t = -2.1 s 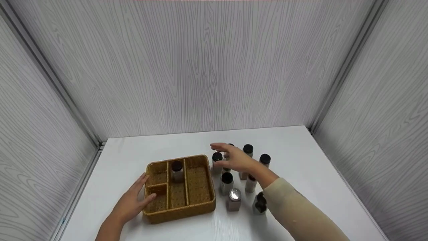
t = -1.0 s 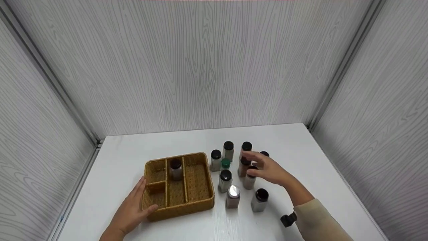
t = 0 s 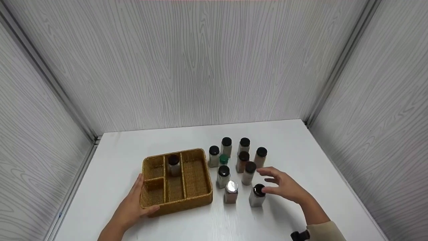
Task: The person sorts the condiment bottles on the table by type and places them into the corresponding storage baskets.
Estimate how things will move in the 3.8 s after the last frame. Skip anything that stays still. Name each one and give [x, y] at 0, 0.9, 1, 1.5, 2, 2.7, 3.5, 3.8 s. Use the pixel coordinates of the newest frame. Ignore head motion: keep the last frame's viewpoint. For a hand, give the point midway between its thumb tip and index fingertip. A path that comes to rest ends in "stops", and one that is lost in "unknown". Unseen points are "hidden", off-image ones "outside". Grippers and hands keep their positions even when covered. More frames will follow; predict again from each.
black-capped bottle of white seasoning: [257, 195] [257, 195] [257, 195] [258, 194] [259, 190] [261, 181] [255, 172] [251, 170]
right hand: [256, 176] [253, 188] [253, 187] [254, 181] [256, 176] [258, 167] [252, 158] [249, 158]

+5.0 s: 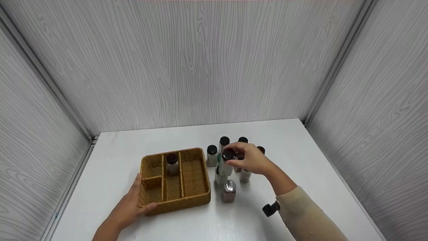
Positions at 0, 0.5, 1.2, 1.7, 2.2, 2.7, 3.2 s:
black-capped bottle of white seasoning: [227, 163] [197, 165] [174, 175] stops
right hand: [222, 154] [191, 155] [168, 167] stops

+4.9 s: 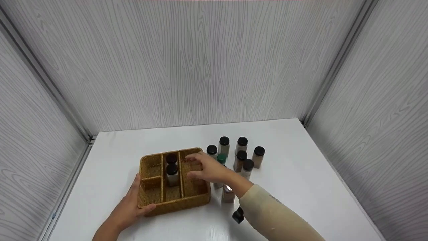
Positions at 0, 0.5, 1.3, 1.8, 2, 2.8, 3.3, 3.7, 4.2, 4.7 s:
right hand: [184, 162] [200, 160] [218, 173] [224, 181] [224, 183] [224, 184] [225, 184] [224, 185] [225, 184] [224, 179]

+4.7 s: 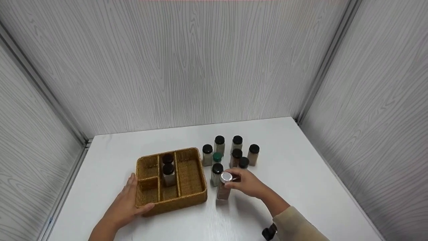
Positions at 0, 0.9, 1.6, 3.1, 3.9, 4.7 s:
silver-capped bottle of reddish spice: [224, 186] [215, 179] [203, 178] [167, 165] [147, 160] [150, 161]
right hand: [220, 177] [212, 170] [198, 167] [162, 151] [141, 150] [144, 154]

